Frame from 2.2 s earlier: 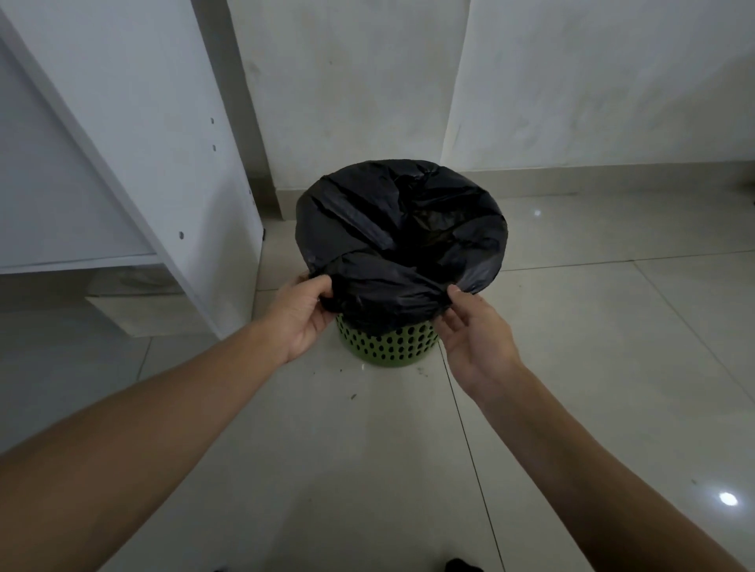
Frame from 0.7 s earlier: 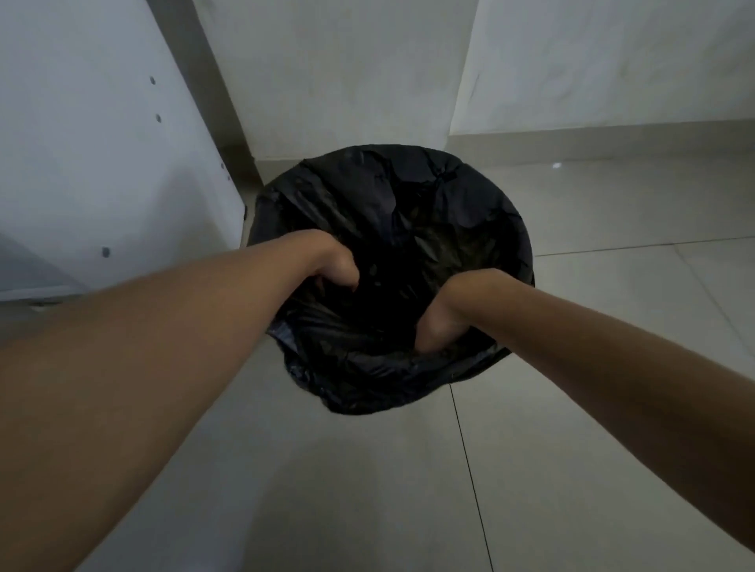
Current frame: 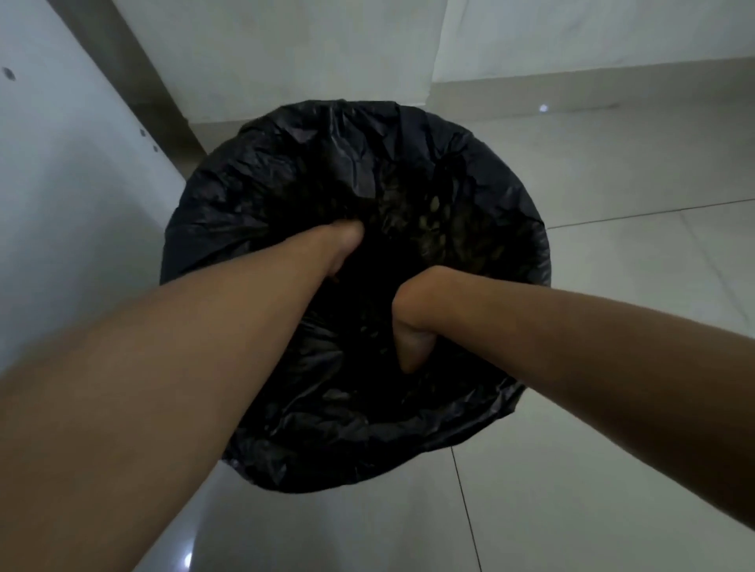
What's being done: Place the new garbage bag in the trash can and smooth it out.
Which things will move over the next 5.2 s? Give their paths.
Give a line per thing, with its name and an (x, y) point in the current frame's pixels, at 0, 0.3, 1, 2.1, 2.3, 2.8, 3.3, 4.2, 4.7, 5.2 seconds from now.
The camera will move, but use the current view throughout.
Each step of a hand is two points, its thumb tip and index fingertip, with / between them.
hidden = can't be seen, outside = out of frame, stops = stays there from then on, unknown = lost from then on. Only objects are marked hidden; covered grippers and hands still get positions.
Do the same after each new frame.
black garbage bag: (366, 295) (367, 301) (375, 274) (359, 323) (367, 321) (377, 299) (356, 300) (331, 287) (332, 294) (342, 282)
green perforated trash can: (354, 504) (354, 504) (354, 504) (354, 504) (354, 504) (382, 311) (361, 310) (336, 327) (336, 372) (330, 398)
left hand: (369, 231)/(379, 251) (369, 291)/(356, 286) (346, 322)/(341, 305) (295, 439)/(322, 387) (302, 287)/(317, 253) (444, 90)/(430, 102) (400, 90)/(356, 132) (218, 120)/(225, 150) (195, 132)/(185, 166) (154, 214)/(191, 199)
right hand: (398, 333)/(401, 318) (389, 281)/(402, 296) (400, 347)/(413, 332) (368, 483)/(378, 428) (441, 272)/(428, 253) (470, 91)/(449, 120) (456, 118)/(453, 170) (494, 233)/(470, 234) (512, 214)/(478, 227) (483, 253)/(487, 229)

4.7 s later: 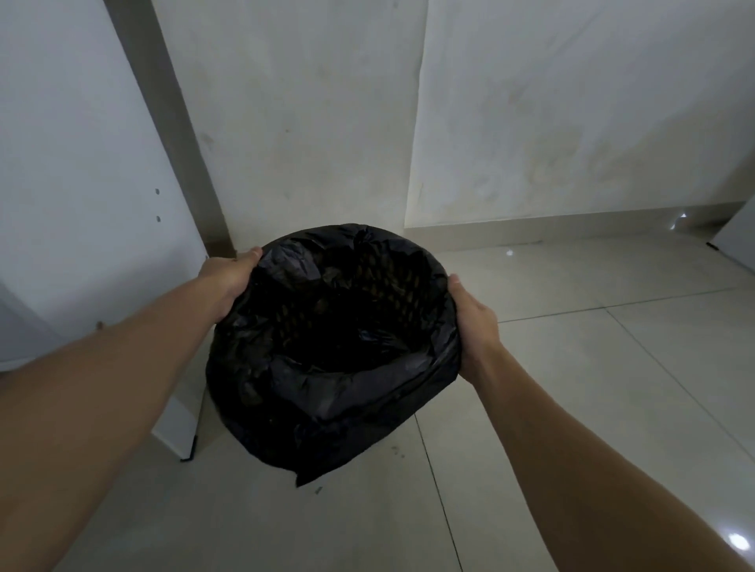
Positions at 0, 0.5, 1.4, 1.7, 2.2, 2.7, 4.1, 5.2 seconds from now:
black garbage bag: (336, 342) (344, 332) (340, 311) (337, 308) (335, 302) (334, 302) (331, 293) (332, 293)
green perforated trash can: (342, 348) (337, 351) (281, 425) (286, 429) stops
left hand: (262, 243)/(246, 266) (229, 286)/(252, 279) (223, 295)/(235, 294) (217, 292)/(236, 301) (221, 284)/(244, 298) (251, 331)/(246, 297) (300, 355)/(301, 356) (336, 362)/(344, 362)
right hand: (447, 279)/(430, 292) (436, 308)/(439, 297) (416, 309)/(413, 313) (414, 319)/(411, 323) (407, 337)/(406, 314) (405, 331)/(409, 332) (347, 363)/(333, 368) (353, 357)/(336, 378)

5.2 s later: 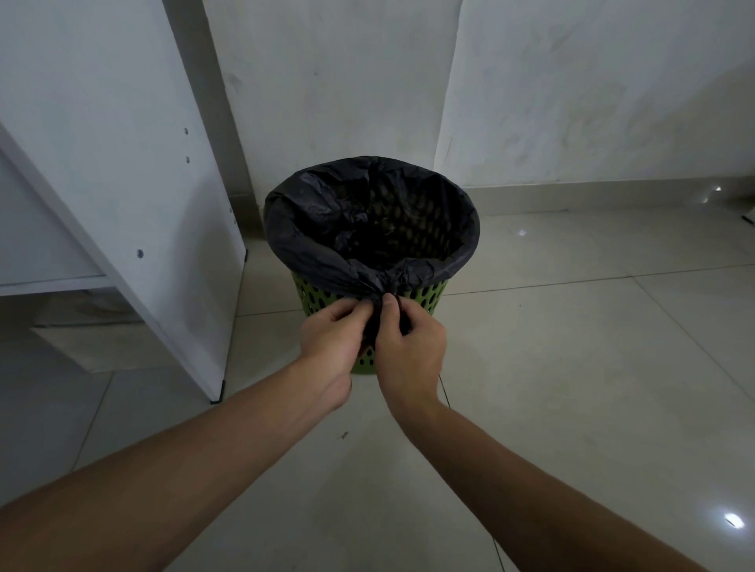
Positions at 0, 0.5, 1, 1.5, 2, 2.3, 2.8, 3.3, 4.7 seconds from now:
black garbage bag: (373, 230) (371, 229) (373, 226) (374, 226) (371, 227) (372, 227) (371, 226) (369, 225) (355, 209)
green perforated trash can: (368, 316) (368, 316) (368, 316) (368, 316) (368, 316) (368, 316) (368, 316) (368, 316) (363, 298)
left hand: (374, 301)/(382, 301) (382, 297)/(394, 307) (389, 294)/(384, 296) (395, 291)/(400, 306) (391, 293)/(384, 301) (393, 289)/(390, 308) (390, 294)/(390, 297) (381, 293)/(377, 290) (333, 253)/(328, 263)
right hand: (393, 295)/(375, 315) (380, 296)/(367, 314) (383, 291)/(385, 309) (391, 299)/(376, 302) (375, 326)/(382, 306) (386, 311)/(377, 305) (415, 304)/(410, 305) (399, 294)/(396, 266) (371, 279)/(367, 256)

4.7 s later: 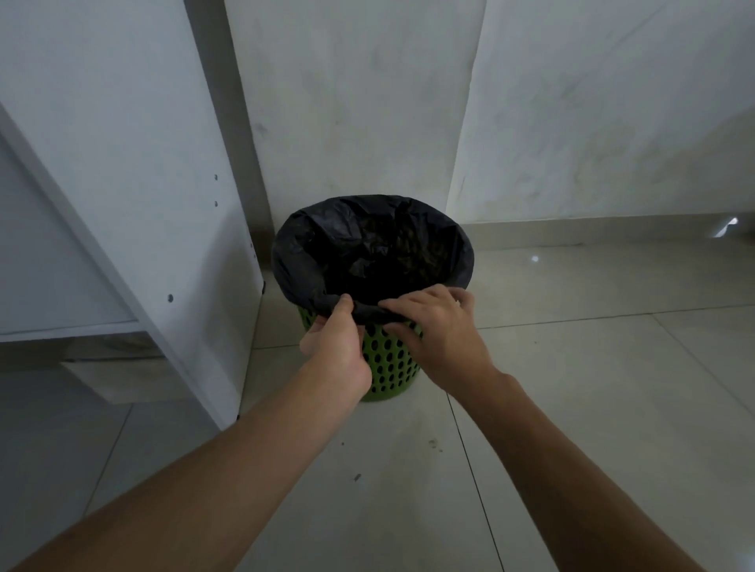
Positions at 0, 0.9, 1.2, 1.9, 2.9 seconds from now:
black garbage bag: (373, 256) (378, 257) (389, 266) (399, 285) (398, 275)
green perforated trash can: (382, 351) (378, 355) (375, 374) (394, 380) (387, 369)
left hand: (351, 299)/(346, 307) (324, 295)/(320, 298) (313, 275)/(261, 269) (368, 252)/(360, 259) (351, 250)/(328, 221)
right hand: (388, 324)/(384, 301) (391, 334)/(385, 309) (354, 348)/(350, 328) (461, 304)/(466, 303) (480, 278)/(477, 277)

